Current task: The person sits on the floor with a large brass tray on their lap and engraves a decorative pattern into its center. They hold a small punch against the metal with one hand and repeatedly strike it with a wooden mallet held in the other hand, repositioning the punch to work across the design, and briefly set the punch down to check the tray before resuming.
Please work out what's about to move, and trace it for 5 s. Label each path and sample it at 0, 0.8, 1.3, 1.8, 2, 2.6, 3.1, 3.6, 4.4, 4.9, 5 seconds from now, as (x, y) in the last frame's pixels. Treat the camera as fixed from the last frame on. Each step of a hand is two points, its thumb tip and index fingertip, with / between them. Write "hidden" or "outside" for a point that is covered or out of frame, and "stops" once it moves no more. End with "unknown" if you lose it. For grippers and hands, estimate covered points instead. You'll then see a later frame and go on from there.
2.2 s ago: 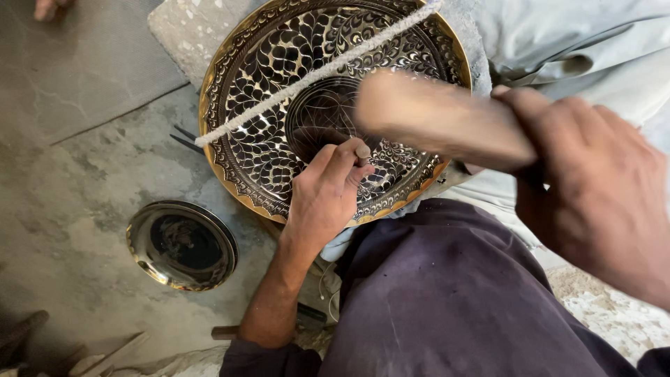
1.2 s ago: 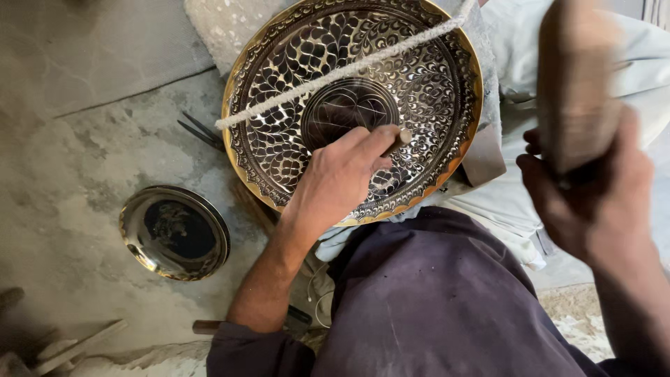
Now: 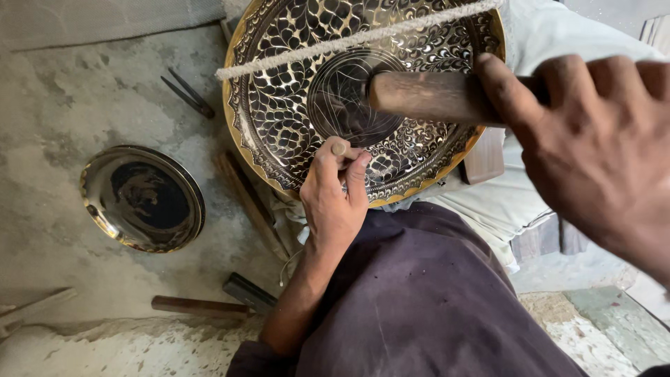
wooden mallet stick: (487, 101) (435, 104) (467, 115) (449, 99) (447, 104) (471, 117) (472, 134) (501, 112) (488, 96) (440, 105) (463, 106)
small engraving punch: (344, 152) (344, 153) (346, 152) (348, 151) (349, 152) (351, 151) (363, 143) (374, 135) (331, 159) (336, 165) hidden
left hand: (366, 156)/(347, 140) (366, 156)/(348, 147) (366, 157)/(350, 146) (368, 157)/(352, 148) (368, 156)/(354, 149) (365, 155)/(351, 138) (369, 153)/(355, 137) (378, 146)/(372, 116) (357, 159)/(337, 155) (361, 160)/(337, 156) (362, 162)/(341, 162)
right hand: (536, 106)/(488, 63) (504, 134)/(465, 62) (501, 122)/(470, 52) (516, 126)/(474, 59) (523, 130)/(475, 69) (529, 130)/(484, 62) (532, 141)/(495, 92) (536, 113)/(545, 76) (517, 93)/(485, 46) (461, 107)/(423, 68) (464, 113)/(422, 66)

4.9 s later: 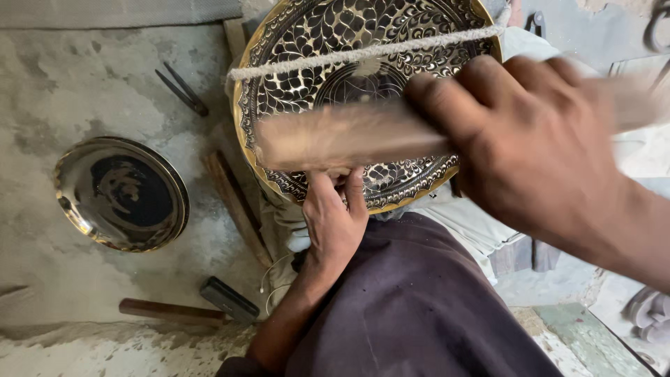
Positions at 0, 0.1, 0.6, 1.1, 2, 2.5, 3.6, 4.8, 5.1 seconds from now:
wooden mallet stick: (445, 124) (467, 126) (458, 131) (447, 136) (483, 127) (470, 126) (476, 101) (566, 277) hidden
small engraving punch: (335, 173) hidden hidden hidden hidden (345, 167) (343, 155) (212, 180) (218, 178)
left hand: (360, 170)/(336, 164) (361, 171)/(339, 170) (358, 176)/(342, 172) (361, 174)/(342, 170) (364, 170)/(344, 161) (362, 170)/(344, 160) (363, 164)/(346, 152) (247, 177)/(224, 173) (250, 179)/(231, 171)
right hand: (463, 127)/(432, 88) (467, 132)/(433, 86) (472, 157)/(437, 98) (479, 144)/(449, 101) (476, 133)/(460, 86) (491, 142)/(454, 94) (492, 117)/(474, 68) (483, 50)/(504, 30) outside

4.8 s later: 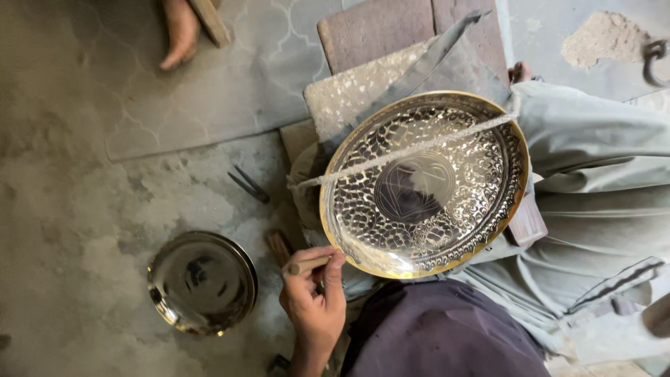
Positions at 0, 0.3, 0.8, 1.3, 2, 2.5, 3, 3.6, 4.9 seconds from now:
small engraving punch: (311, 264) (317, 262) (319, 270) (292, 265) (292, 264) (294, 259) (295, 258) (299, 259) (305, 261)
left hand: (338, 258)/(320, 257) (341, 259)/(326, 254) (341, 267)/(328, 264) (313, 266)/(298, 259) (310, 269)/(299, 260) (313, 264)/(300, 253) (314, 264)/(302, 251) (317, 265)/(305, 252) (323, 265)/(312, 255)
right hand: (507, 122)/(520, 104) (486, 57)/(502, 41) (521, 11)/(488, 19) (469, 42)/(491, 29) (465, 45)/(480, 25) (470, 47)/(486, 29) (472, 44)/(485, 30) (473, 46)/(489, 34) (476, 30)/(496, 25)

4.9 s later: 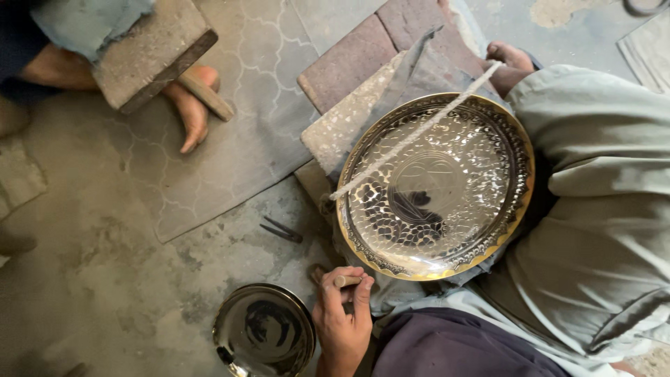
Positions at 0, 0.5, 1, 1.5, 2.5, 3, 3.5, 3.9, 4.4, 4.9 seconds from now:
wooden mallet stick: hidden hidden hidden hidden outside outside (551, 118) (566, 121) (561, 126) (562, 136)
small engraving punch: (350, 281) (311, 221) hidden hidden (442, 237) (468, 204) (467, 202) hidden hidden hidden
left hand: (368, 280)/(355, 274) (329, 224)/(308, 202) (333, 225)/(319, 207) (360, 260)/(342, 242) (473, 235)/(446, 224) (488, 202)/(467, 194) (488, 201)/(469, 199) (487, 202)/(468, 200) (486, 202)/(465, 199) (482, 203)/(463, 197)
right hand: (436, 29)/(451, 19) (433, 39)/(430, 8) (458, 112)/(455, 68) (488, 104)/(486, 75) (641, 205)/outside outside (595, 119)/(556, 81) (591, 120)/(535, 93) (593, 111)/(542, 99) (600, 128)/(555, 102)

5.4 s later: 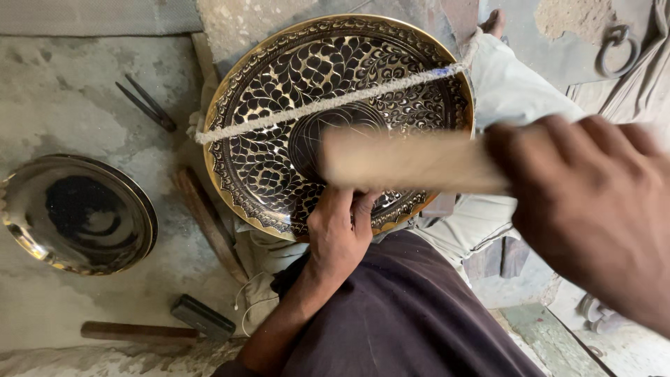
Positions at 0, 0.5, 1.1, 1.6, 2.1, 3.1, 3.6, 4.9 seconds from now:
wooden mallet stick: (487, 163) (487, 170) (518, 173) (515, 156) (403, 171) (446, 199) (447, 188) (486, 194)
small engraving punch: hidden hidden (381, 181) (339, 188) (340, 192) hidden hidden hidden
left hand: (370, 194)/(359, 180) (374, 192)/(362, 178) (388, 193)/(382, 169) (361, 195)/(345, 176) (367, 195)/(346, 187) (359, 197)/(345, 190) (359, 198)/(343, 188) (365, 196)/(351, 185)
right hand: (521, 183)/(507, 133) (523, 199)/(505, 137) (535, 177)/(535, 131) (521, 213)/(554, 155) (460, 200)/(453, 136) (500, 199)/(442, 143) (499, 204)/(451, 145) (488, 182)/(460, 132)

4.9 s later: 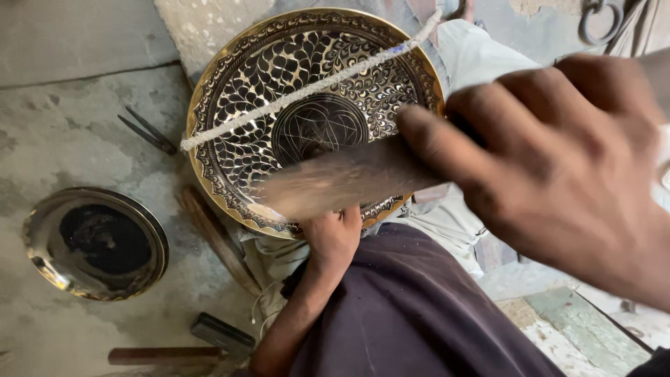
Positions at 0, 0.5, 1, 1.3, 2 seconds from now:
wooden mallet stick: (445, 147) (487, 170) (499, 204) (487, 201) (469, 218)
small engraving punch: hidden (333, 166) (382, 165) (394, 174) (394, 170)
left hand: (354, 185)/(340, 176) (360, 173)/(346, 164) (376, 182)/(387, 153) (377, 186)/(395, 163) (378, 188)/(397, 168)
right hand: (447, 135)/(409, 89) (526, 186)/(501, 138) (482, 213)/(502, 196) (482, 209)/(493, 183) (462, 234)/(482, 208)

